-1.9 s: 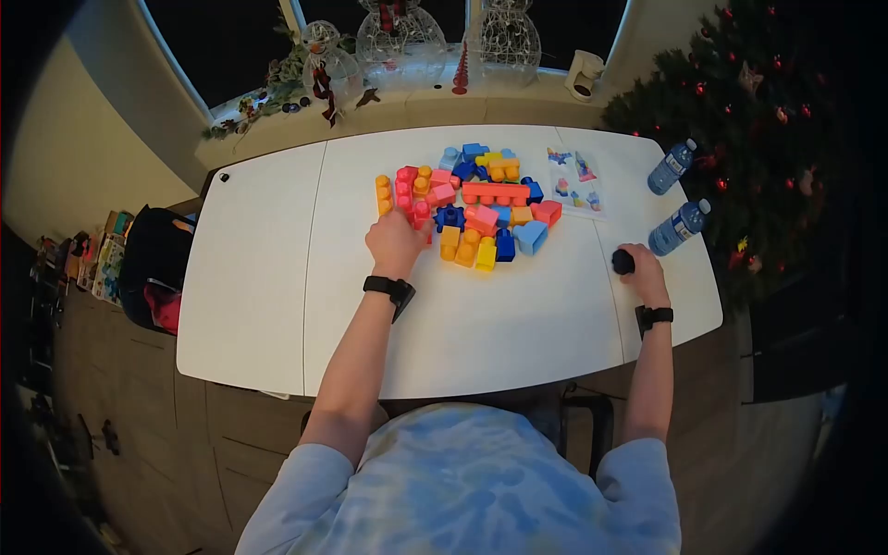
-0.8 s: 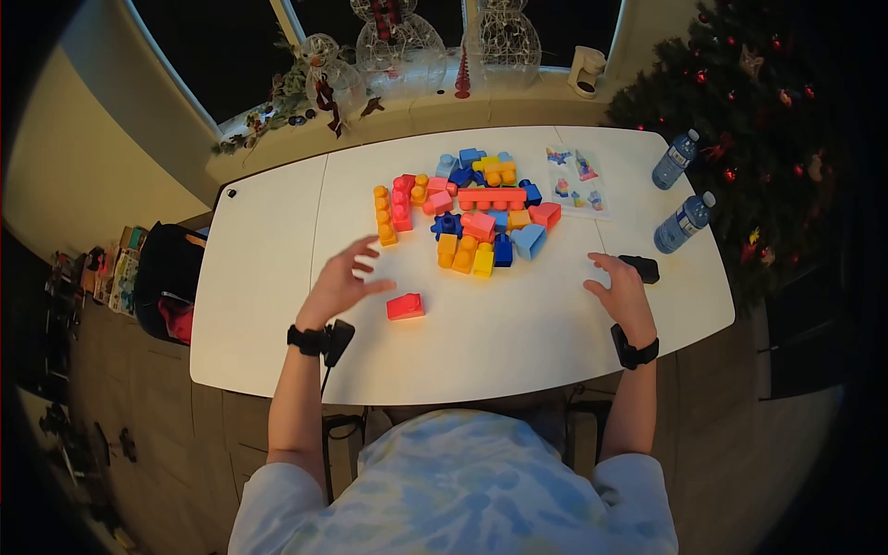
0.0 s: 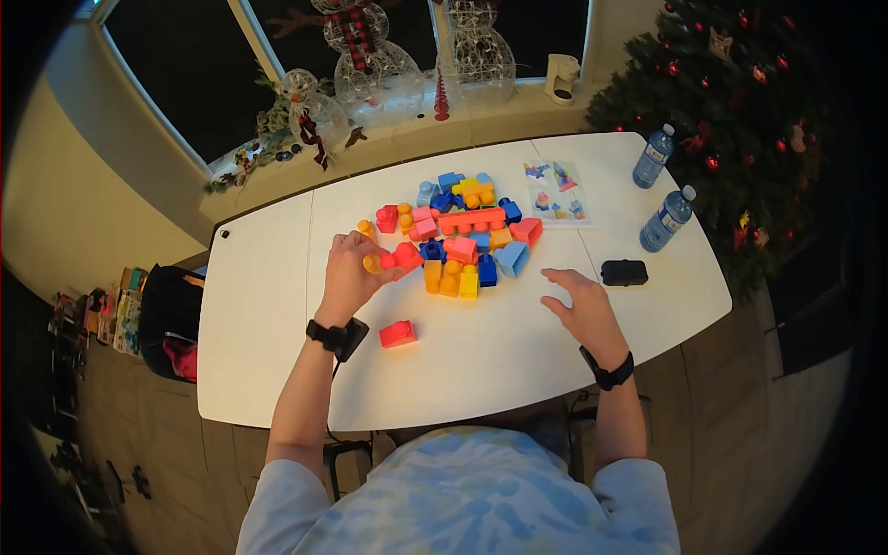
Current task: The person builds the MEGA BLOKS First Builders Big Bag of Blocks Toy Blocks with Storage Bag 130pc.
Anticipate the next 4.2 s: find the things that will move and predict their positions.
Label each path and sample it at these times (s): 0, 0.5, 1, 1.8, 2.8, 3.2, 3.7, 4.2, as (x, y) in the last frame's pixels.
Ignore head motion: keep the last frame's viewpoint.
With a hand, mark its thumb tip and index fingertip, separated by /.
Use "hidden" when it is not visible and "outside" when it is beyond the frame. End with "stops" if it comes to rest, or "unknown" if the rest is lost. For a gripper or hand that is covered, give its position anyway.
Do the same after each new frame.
red three-stud block: (400, 258) (420, 324) (417, 325) (419, 326) (428, 322) (424, 325) stops
red sloped block: (387, 218) (387, 218) (387, 218) (387, 218) (470, 301) (465, 318) stops
left hand: (396, 270)/(384, 253) (417, 335)/(409, 309) (413, 337)/(406, 317) (391, 218)/(369, 208) (433, 328)/(423, 300) (428, 331)/(420, 316) (411, 336)/(403, 314) (413, 343)/(400, 307)
right hand: (545, 300)/(547, 268) (441, 329)/(437, 308) (434, 331)/(431, 310) (492, 326)/(499, 304) (469, 314)/(470, 289) (456, 332)/(459, 307) (449, 334)/(450, 312) (451, 332)/(451, 306)

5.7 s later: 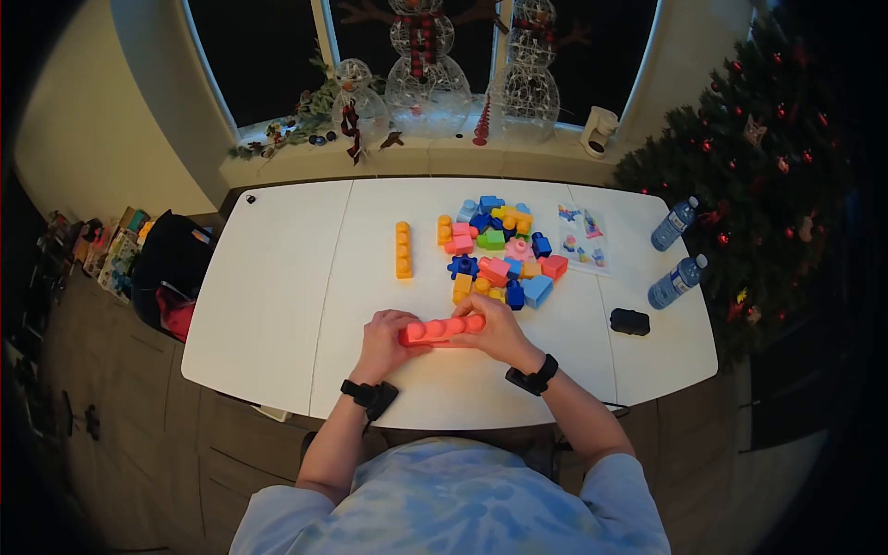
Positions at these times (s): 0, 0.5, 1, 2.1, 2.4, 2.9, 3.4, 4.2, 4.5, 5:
red sloped block: hidden (477, 337) hidden (494, 356) (495, 357) (500, 357) (506, 357) hidden hidden (507, 354)
long coral four-stud block: (444, 329) (444, 332) (443, 331) (453, 348) stops
long orange four-stud block: (404, 250) (404, 250) (404, 250) (447, 326) (454, 336) (454, 334) (454, 334) hidden hidden (460, 332)
pink one-stud block: (494, 268) (494, 268) (494, 268) (494, 268) (494, 268) (494, 268) (488, 267) (429, 325) (428, 330) (432, 334)
left hand: (426, 346)/(419, 323) (429, 342)/(426, 318) (429, 341)/(426, 317) (420, 331)/(428, 312) (422, 339)/(435, 311) (425, 363)/(426, 309) (427, 359)/(422, 302) (431, 360)/(415, 300) (429, 358)/(421, 307) (429, 357)/(423, 319)
right hand: (452, 337)/(460, 312) (457, 340)/(453, 319) (455, 339)/(452, 319) (479, 358)/(480, 335) (477, 361)/(482, 330) (478, 361)/(480, 317) (487, 264)/(485, 237) (429, 321)/(430, 310) (426, 322)/(430, 316) (463, 338)/(457, 306)

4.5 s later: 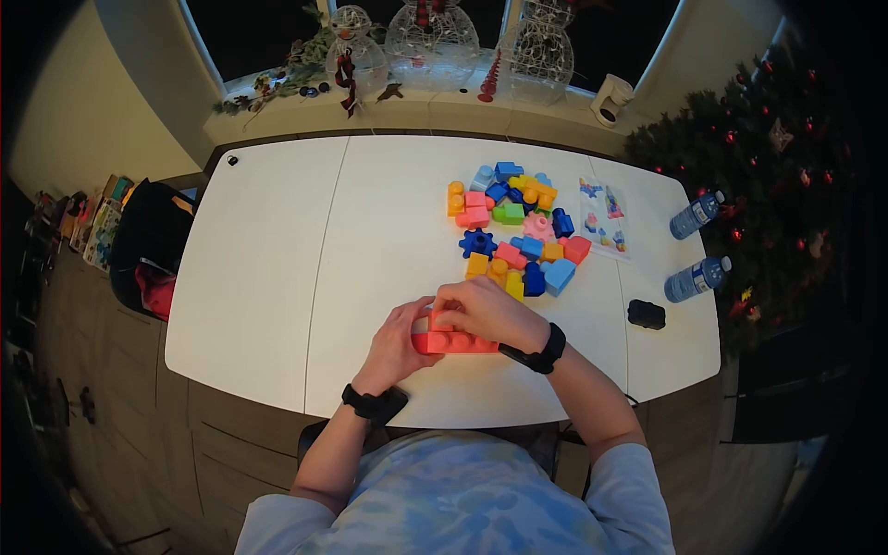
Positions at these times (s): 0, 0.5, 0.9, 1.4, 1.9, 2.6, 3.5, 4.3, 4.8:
pink one-stud block: (511, 255) (511, 255) (511, 255) (511, 255) (499, 265) (461, 321) stops
pink one-stud block: (477, 198) (477, 198) (477, 198) (477, 198) (477, 198) (477, 198) (477, 200) (514, 244) (487, 309)
pink one-stud block: (475, 216) (475, 216) (475, 216) (475, 216) (475, 216) (475, 216) (472, 216) (505, 258) (517, 270)
right hand: (440, 317)/(444, 309) (480, 335)/(473, 295) (498, 352)/(487, 311) (515, 259)/(513, 232) (503, 274)/(503, 252) (463, 314)/(459, 301) (474, 216)/(471, 194) (508, 270)/(509, 238) (489, 320)/(484, 297)

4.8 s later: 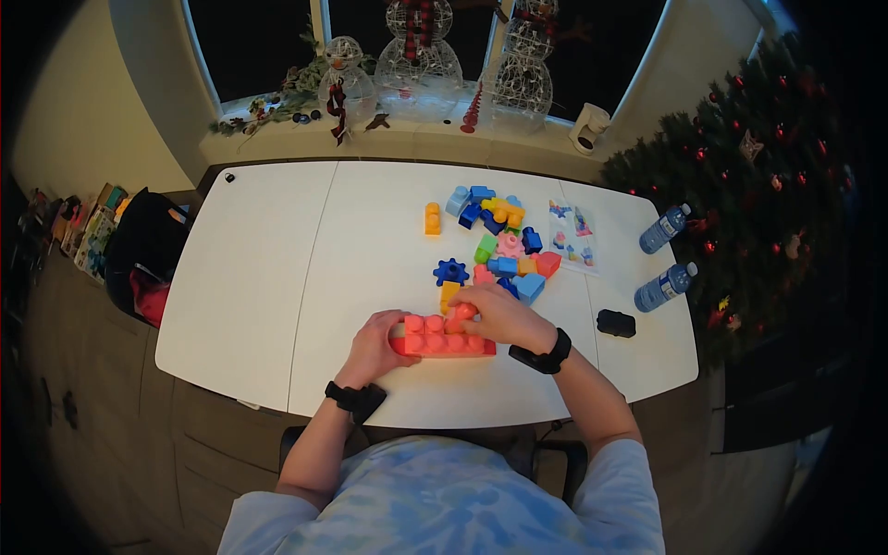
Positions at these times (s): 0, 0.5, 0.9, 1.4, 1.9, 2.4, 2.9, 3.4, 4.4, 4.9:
pink one-stud block: (483, 276) (483, 276) (483, 276) (486, 281) (483, 268) (475, 325) stops
orange two-stud block: (468, 294) (468, 294) (468, 294) (468, 294) (468, 294) (468, 294) (468, 294) (468, 294) (491, 285) (498, 275)
orange one-stud block: (450, 296) (450, 296) (450, 296) (450, 296) (450, 296) (450, 296) (450, 296) (471, 280) (482, 273) (482, 273)
right hand: (459, 322)/(454, 302) (456, 323)/(453, 309) (453, 323)/(452, 316) (478, 272)/(479, 268) (477, 266)/(486, 247) (479, 323)/(476, 311) (480, 319)/(473, 307) (483, 290)/(465, 284) (482, 297)/(498, 265) (487, 290)/(500, 254)

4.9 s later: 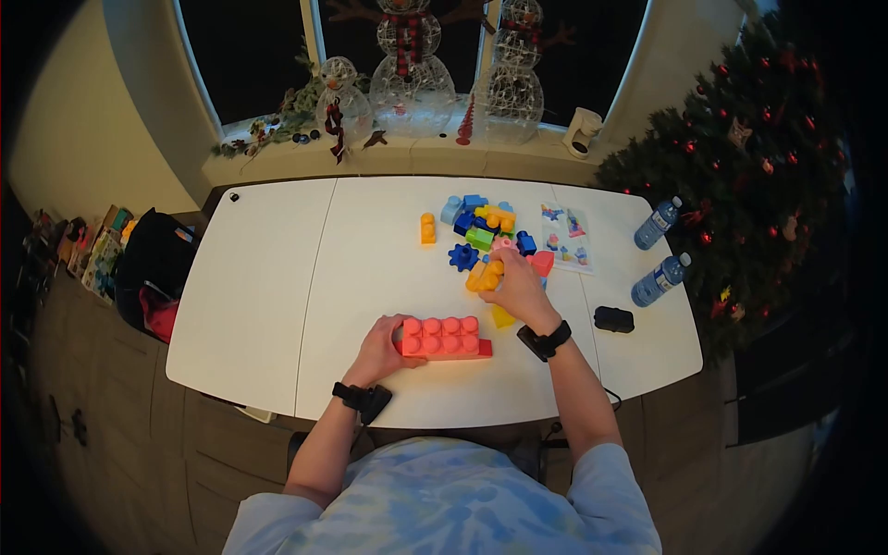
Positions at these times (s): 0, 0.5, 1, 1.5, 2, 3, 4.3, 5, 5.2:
long coral four-stud block: (441, 345) (415, 346) (415, 346) (415, 346) (444, 345) (443, 344) hidden (442, 353) (442, 353)
orange two-stud block: (490, 276) (431, 331) (431, 332) (433, 335) (430, 336) (413, 322) (422, 324) (427, 332) (427, 330)
orange two-stud block: (427, 228) (427, 228) (427, 228) (427, 228) (427, 228) (428, 244) (449, 329) stops
orange one-stud block: (476, 276) (476, 276) (476, 276) (476, 276) (476, 276) (476, 276) (476, 276) (474, 281) (454, 264)
right hand: (481, 292)/(492, 256) (428, 349)/(426, 310) (425, 350)/(422, 307) (425, 354)/(421, 303) (455, 305)/(448, 250) (427, 259)/(419, 218) (444, 349)/(439, 303) (486, 274)/(470, 270) (453, 276)/(451, 254)

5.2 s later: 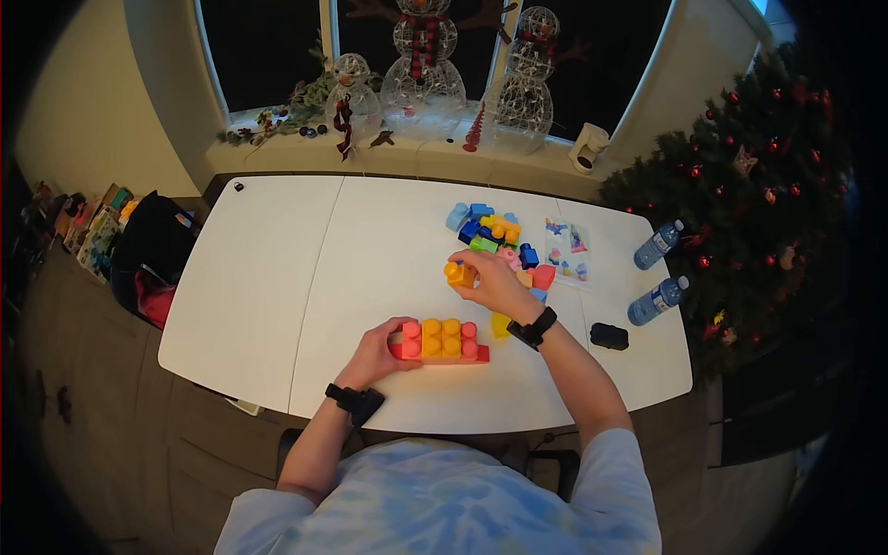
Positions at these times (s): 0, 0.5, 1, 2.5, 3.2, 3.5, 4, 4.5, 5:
orange one-stud block: (459, 273) (413, 317) stops
orange two-stud block: (505, 230) (505, 230) (505, 230) (471, 282) (446, 307) stops
orange one-stud block: (523, 277) (523, 277) (523, 277) hidden (513, 284) (515, 267) (472, 323) stops
right hand: (458, 284)/(458, 263) (408, 326)/(408, 303) (409, 323)/(408, 311) (479, 282)/(479, 268) (514, 283)/(507, 273) (522, 270)/(514, 257) (473, 331)/(473, 311) (474, 328)/(470, 312) (460, 310)/(442, 300)

